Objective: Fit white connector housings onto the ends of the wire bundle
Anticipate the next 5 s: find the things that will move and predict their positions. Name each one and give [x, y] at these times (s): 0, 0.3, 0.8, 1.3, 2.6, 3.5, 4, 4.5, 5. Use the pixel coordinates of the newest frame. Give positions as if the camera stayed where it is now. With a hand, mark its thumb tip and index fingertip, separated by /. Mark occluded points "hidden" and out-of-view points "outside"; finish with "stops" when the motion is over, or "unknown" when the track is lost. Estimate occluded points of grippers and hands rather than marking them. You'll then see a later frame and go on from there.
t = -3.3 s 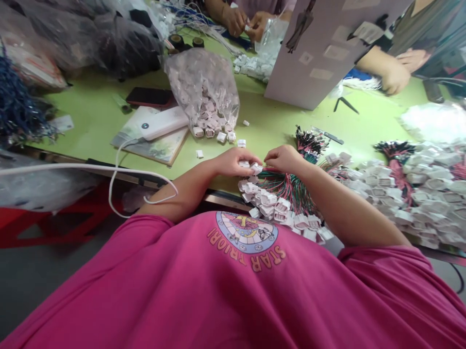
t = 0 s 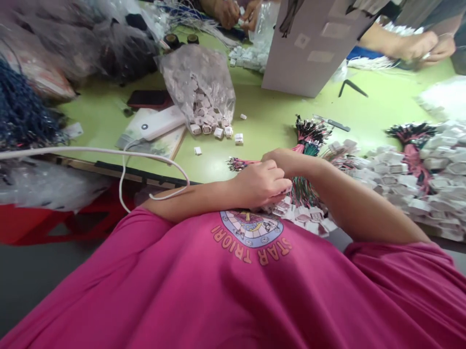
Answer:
pink, green and black wire bundle: [301, 174] [296, 172] [298, 170] [298, 169] [293, 172] [297, 169] [296, 175] [294, 175] [290, 170]
white connector housing: [257, 163] [247, 150] [249, 152] [254, 151] [252, 150] [257, 158] [258, 171] [260, 178] [259, 171]
left hand: [287, 200]/[288, 192] [261, 153]/[263, 154] [259, 142]/[256, 146] [259, 153]/[261, 148] [258, 155]/[258, 148] [262, 163]/[258, 156] [260, 178]/[261, 168] [261, 186]/[263, 176] [262, 177]/[262, 170]
right hand: [270, 171]/[270, 173] [264, 168]/[261, 170] [266, 158]/[264, 164] [267, 158]/[268, 166] [266, 155]/[267, 159] [264, 159]/[262, 163] [263, 161]/[260, 162] [260, 158]/[260, 157] [264, 153]/[265, 150]

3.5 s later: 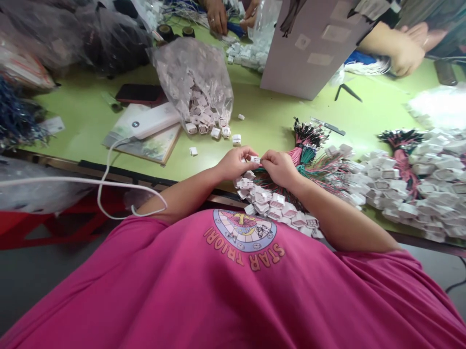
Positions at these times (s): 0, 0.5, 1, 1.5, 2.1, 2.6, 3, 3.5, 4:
white connector housing: [255, 160] [256, 174] [258, 181] [257, 174] [256, 161] [255, 160] [255, 161] [257, 163] [268, 192]
left hand: [260, 166]/[256, 158] [258, 181]/[259, 171] [259, 189]/[261, 179] [260, 180]/[260, 173] [260, 160]/[257, 158] [260, 161]/[257, 157] [261, 167]/[255, 159] [263, 171]/[257, 162] [250, 204]/[272, 186]
right hand: [262, 161]/[260, 166] [260, 163]/[257, 164] [258, 160]/[257, 159] [263, 156]/[264, 153] [277, 165]/[276, 170] [273, 166]/[278, 171] [270, 166]/[278, 170] [266, 167]/[270, 171] [254, 162]/[254, 160]

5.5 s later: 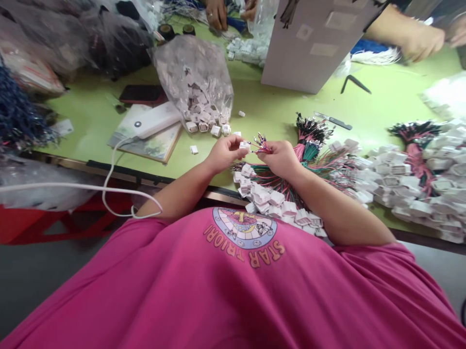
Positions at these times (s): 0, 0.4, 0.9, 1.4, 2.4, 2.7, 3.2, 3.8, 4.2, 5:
white connector housing: [245, 146] [247, 152] [250, 160] [253, 191] [252, 156] [250, 155] [251, 155] [257, 159] [268, 197] hidden
left hand: [252, 151]/[246, 145] [254, 157]/[249, 150] [256, 168]/[253, 160] [253, 201]/[254, 186] [256, 157]/[254, 153] [256, 155]/[252, 154] [256, 156]/[253, 154] [265, 164]/[261, 158] [268, 205]/[270, 190] [204, 150]/[205, 143]
right hand: [258, 153]/[264, 159] [258, 156]/[262, 160] [260, 152]/[260, 156] [254, 166]/[250, 168] [268, 156]/[270, 160] [268, 157]/[277, 164] [269, 157]/[277, 164] [265, 159]/[272, 165] [266, 157]/[264, 157] [256, 156]/[252, 156]

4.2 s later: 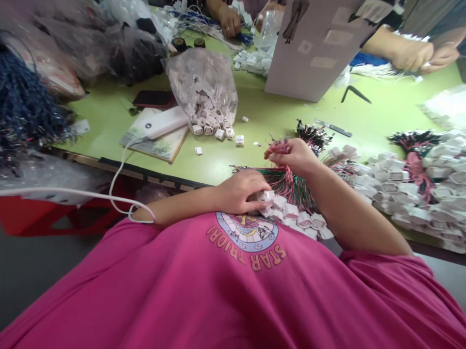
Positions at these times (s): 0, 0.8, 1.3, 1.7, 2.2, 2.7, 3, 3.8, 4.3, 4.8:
white connector housing: [220, 134] [220, 134] [221, 132] [238, 142] [248, 151] [244, 153] [247, 156] [249, 186] [248, 175] [254, 161]
left hand: [266, 204]/[269, 190] [208, 152]/[209, 145] [218, 143]/[221, 131] [238, 145]/[239, 141] [248, 151]/[253, 146] [251, 156]/[248, 149] [254, 160]/[252, 153] [253, 194]/[255, 184] [252, 180]/[254, 171] [258, 169]/[259, 158]
right hand: [266, 158]/[265, 158] [257, 157]/[253, 158] [264, 150]/[262, 152] [261, 153]/[262, 157] [263, 155]/[263, 163] [265, 160]/[265, 166] [261, 163]/[262, 167] [254, 171]/[254, 174] [263, 164]/[264, 167] [268, 162]/[276, 169]

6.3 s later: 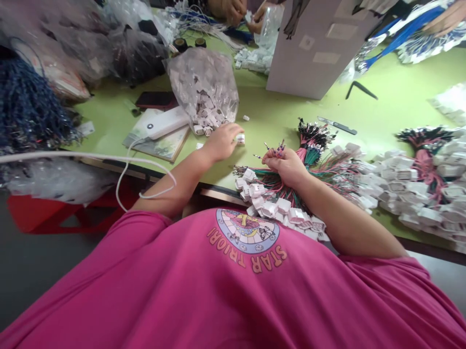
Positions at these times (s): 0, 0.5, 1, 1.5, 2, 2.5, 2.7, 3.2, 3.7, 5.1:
white connector housing: [240, 139] [243, 150] [248, 158] [251, 157] [253, 160] [253, 180] [254, 183] [254, 172] [257, 158] [255, 162]
left hand: [238, 144]/[245, 137] [241, 157]/[248, 146] [247, 156]/[251, 153] [256, 160]/[254, 153] [258, 158]/[258, 157] [256, 182]/[259, 176] [256, 185]/[261, 178] [257, 173]/[261, 166] [258, 155]/[260, 154] [258, 154]/[256, 165]
right hand: [264, 161]/[265, 165] [264, 159]/[262, 164] [261, 165]/[264, 171] [259, 165]/[267, 172] [260, 165]/[269, 170] [261, 157]/[257, 159] [254, 171]/[253, 174] [264, 162]/[263, 162] [274, 158]/[277, 164] [269, 165]/[276, 171]

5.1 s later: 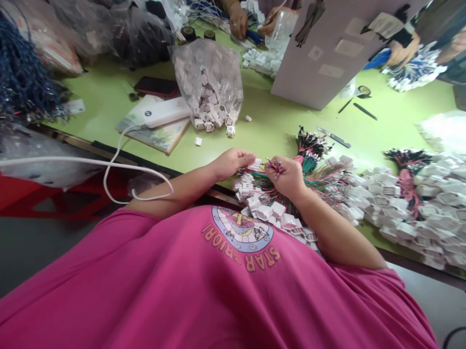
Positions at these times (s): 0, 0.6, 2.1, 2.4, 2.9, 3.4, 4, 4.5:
white connector housing: hidden hidden hidden [230, 134] [247, 156] [248, 158] [251, 158] [252, 161]
left hand: [260, 156]/[255, 166] [258, 157]/[257, 168] [229, 134]/[238, 125] [230, 139]/[231, 135] [253, 165]/[253, 155] [254, 167]/[251, 158] [256, 167]/[253, 159] [258, 172]/[255, 163]
right hand: [268, 168]/[274, 175] [271, 169]/[273, 175] [263, 167]/[261, 164] [265, 166]/[263, 166] [263, 165]/[265, 172] [263, 167]/[271, 175] [261, 167]/[265, 172] [262, 161]/[259, 164]

